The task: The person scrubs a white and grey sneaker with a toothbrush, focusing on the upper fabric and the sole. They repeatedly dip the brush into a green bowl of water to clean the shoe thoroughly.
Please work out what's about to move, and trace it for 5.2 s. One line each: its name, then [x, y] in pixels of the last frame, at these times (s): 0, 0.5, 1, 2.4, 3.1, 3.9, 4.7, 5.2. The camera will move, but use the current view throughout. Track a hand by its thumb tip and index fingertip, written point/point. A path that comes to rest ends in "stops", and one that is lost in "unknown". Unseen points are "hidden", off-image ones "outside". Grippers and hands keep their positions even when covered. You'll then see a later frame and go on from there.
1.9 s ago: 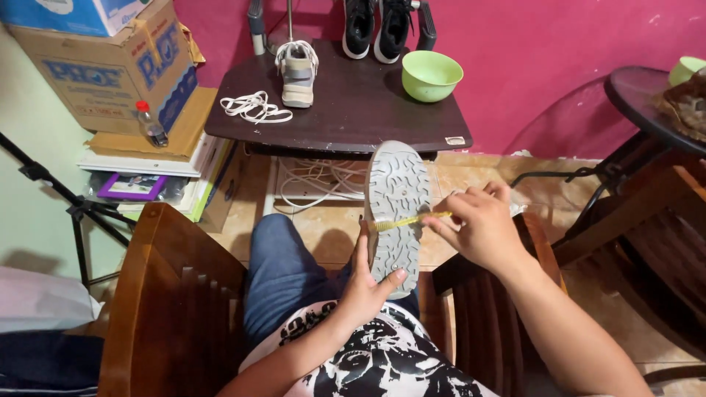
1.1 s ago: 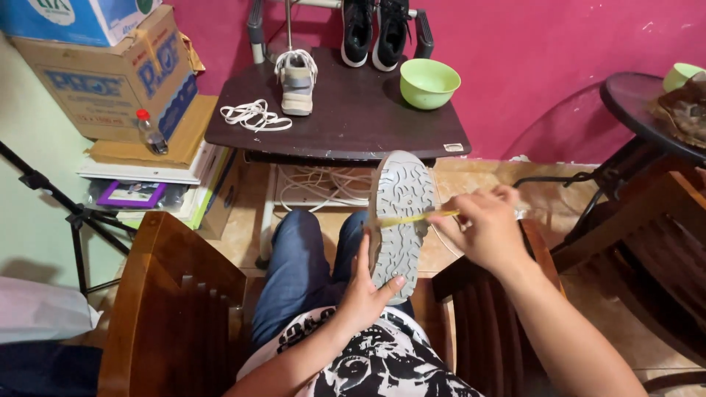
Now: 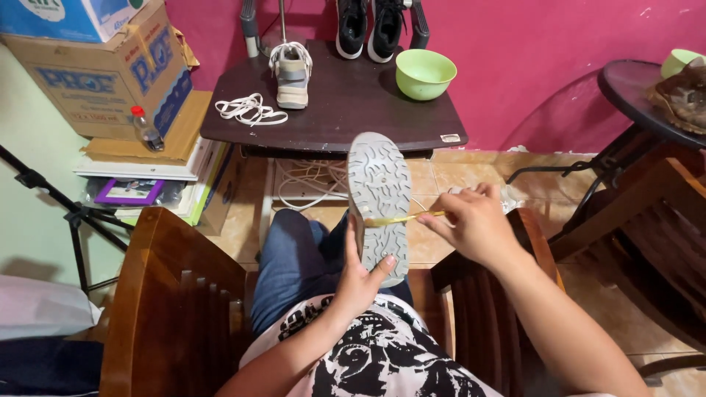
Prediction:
white and grey sneaker: [379, 208] [377, 206] [375, 213] [361, 209] [368, 206] [382, 212] [361, 204] [331, 198]
yellow toothbrush: [410, 217] [426, 207] [422, 220] [405, 218] [412, 217] [402, 229] [385, 225] [410, 207]
left hand: [399, 256]/[353, 215] [395, 259]/[350, 224] [400, 262]/[355, 226] [387, 261]/[344, 227] [389, 263]/[347, 232] [400, 263]/[357, 225] [386, 243]/[340, 213] [360, 242]/[322, 225]
right hand: [422, 217]/[436, 213] [439, 209]/[453, 204] [434, 221]/[449, 216] [413, 223]/[433, 219] [419, 223]/[436, 218] [408, 231]/[421, 227] [396, 226]/[407, 223] [420, 210]/[432, 209]

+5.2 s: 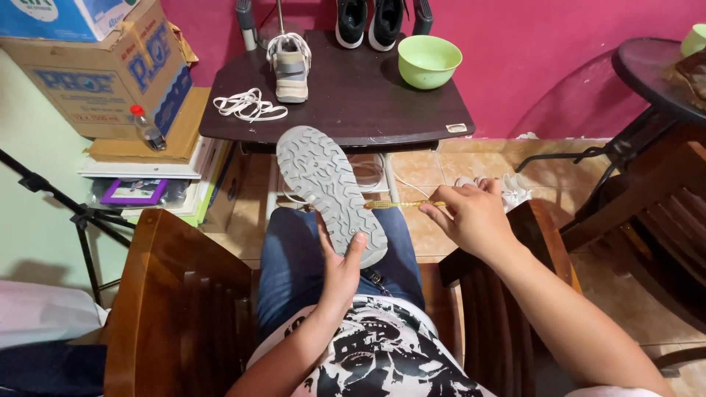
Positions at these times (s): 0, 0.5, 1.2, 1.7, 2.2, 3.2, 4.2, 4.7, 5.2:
white and grey sneaker: [331, 195] [342, 192] [352, 196] [338, 197] [334, 197] [357, 196] [317, 196] [357, 193] [360, 197]
yellow toothbrush: [413, 204] [399, 211] [419, 220] [416, 215] [418, 209] [415, 218] [413, 213] [409, 217] [409, 222]
left hand: [363, 241]/[324, 223] [379, 240]/[328, 214] [385, 242]/[336, 214] [371, 241]/[330, 219] [370, 243]/[329, 228] [386, 244]/[336, 211] [374, 242]/[310, 220] [399, 254]/[342, 213] [390, 253]/[340, 212]
right hand: [424, 206]/[436, 205] [407, 214]/[417, 207] [428, 219]/[441, 213] [428, 217]/[440, 212] [430, 212]/[440, 206] [427, 220]/[439, 212] [426, 216]/[439, 210] [421, 220]/[434, 213] [421, 222]/[433, 215]

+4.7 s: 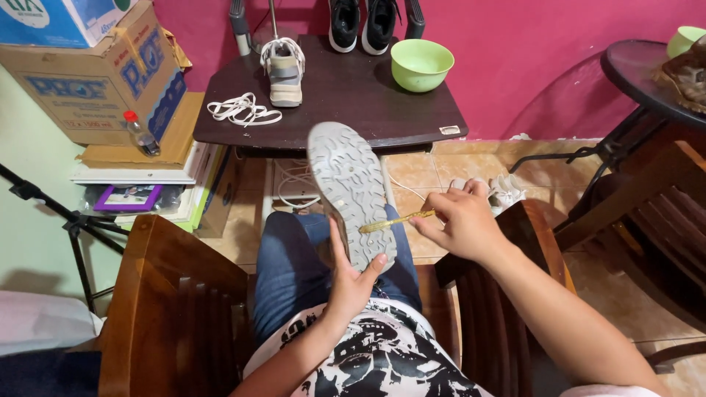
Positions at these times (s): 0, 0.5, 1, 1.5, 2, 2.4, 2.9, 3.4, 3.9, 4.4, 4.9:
white and grey sneaker: [352, 196] [355, 200] [361, 199] [378, 204] [355, 197] [347, 195] [352, 195] [365, 196] [341, 194] [329, 194] [327, 193]
yellow toothbrush: [404, 219] [404, 224] [397, 215] [387, 224] [395, 232] [403, 232] [408, 216] [393, 228] [409, 216] [407, 223] [411, 223]
left hand: [395, 256]/[338, 216] [386, 255]/[336, 215] [394, 257]/[342, 215] [397, 265]/[354, 218] [382, 251]/[335, 215] [378, 253]/[328, 219] [382, 249]/[332, 214] [387, 254]/[340, 213] [374, 252]/[324, 221] [372, 248]/[318, 222] [372, 248]/[315, 222]
right hand: [416, 222]/[429, 215] [416, 224]/[428, 217] [404, 218]/[417, 212] [397, 223]/[411, 218] [406, 233]/[418, 226] [414, 231]/[427, 225] [417, 220]/[431, 213] [401, 229]/[414, 223] [423, 218]/[436, 211] stops

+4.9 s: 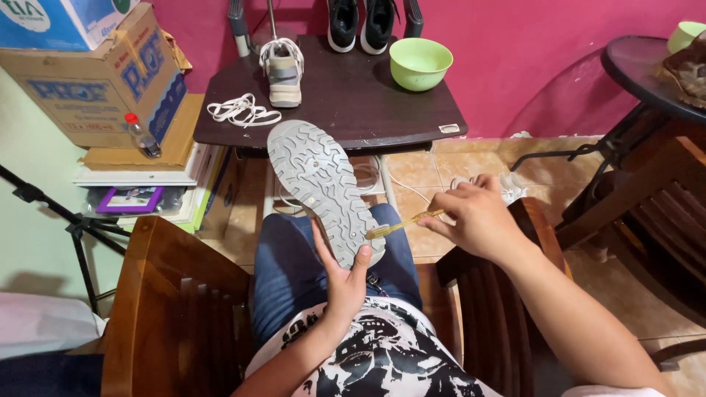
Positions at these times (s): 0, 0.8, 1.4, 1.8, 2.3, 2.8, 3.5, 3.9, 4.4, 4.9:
white and grey sneaker: [327, 193] [324, 195] [333, 195] [337, 195] [339, 194] [353, 195] [363, 197] [360, 195] [342, 192] [312, 192]
yellow toothbrush: [410, 222] [407, 223] [391, 233] [405, 229] [403, 229] [393, 230] [407, 206] [424, 187] [405, 227] [409, 224]
left hand: [371, 247]/[314, 221] [370, 248]/[313, 224] [378, 250]/[317, 222] [379, 250]/[318, 221] [383, 251]/[323, 220] [384, 252]/[332, 215] [389, 256]/[341, 217] [386, 256]/[339, 217] [376, 253]/[327, 220] [367, 247]/[307, 223]
right hand: [421, 221]/[436, 214] [420, 222]/[434, 216] [402, 233]/[415, 225] [418, 227]/[431, 220] [412, 230]/[425, 224] [403, 231]/[416, 222] [419, 208]/[429, 202] [435, 195]/[448, 190] [418, 228]/[428, 221] [421, 227]/[431, 218]

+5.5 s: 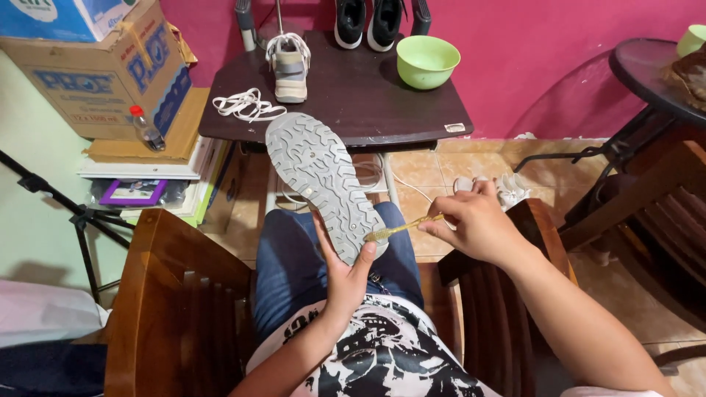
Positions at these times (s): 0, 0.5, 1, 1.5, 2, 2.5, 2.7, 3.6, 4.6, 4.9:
white and grey sneaker: [327, 187] [342, 187] [361, 189] [370, 193] [347, 190] [345, 191] [342, 193] [325, 191] [330, 210] [343, 197]
yellow toothbrush: [410, 225] [419, 217] [399, 229] [388, 240] [407, 229] [424, 215] [427, 211] [419, 205] [434, 189] [426, 135]
left hand: [376, 245]/[316, 214] [389, 251]/[327, 211] [393, 256]/[337, 210] [396, 260]/[344, 212] [391, 253]/[331, 212] [382, 248]/[328, 213] [374, 244]/[323, 215] [395, 262]/[319, 218] [387, 233]/[367, 210] [419, 262]/[407, 238]
right hand: [423, 227]/[434, 219] [431, 220]/[445, 213] [405, 232]/[417, 224] [399, 242]/[412, 233] [417, 231]/[432, 223] [435, 218]/[448, 211] [438, 215]/[451, 207] [390, 257]/[405, 232] [384, 223]/[403, 201] [377, 178]/[398, 153]

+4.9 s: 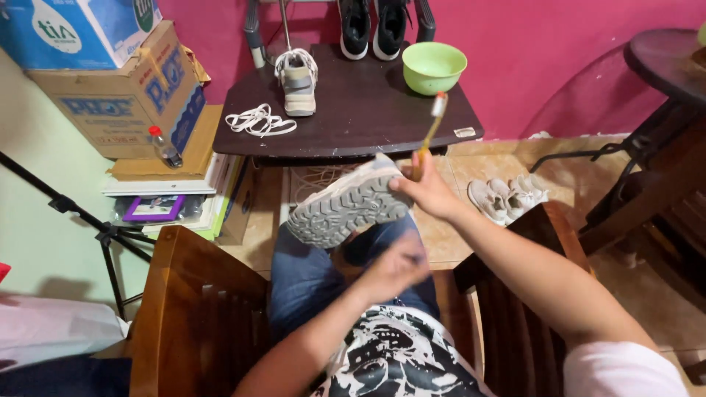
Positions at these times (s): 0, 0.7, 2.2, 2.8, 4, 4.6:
white and grey sneaker: [349, 204] [281, 174] [254, 168] [254, 176] [277, 200] [287, 207]
yellow toothbrush: [428, 139] [293, 74] [265, 170] [280, 151] [353, 135] [353, 171]
left hand: [425, 266]/[413, 242] [298, 215]/[255, 152] [269, 192]/[218, 158] [262, 190]/[224, 156] [261, 199]/[251, 155] [271, 206]/[263, 164]
right hand: [381, 184]/[401, 158] [288, 171]/[297, 102] [283, 193]/[275, 174] [293, 181]/[284, 160] [366, 136]/[358, 133] [367, 177]/[356, 174]

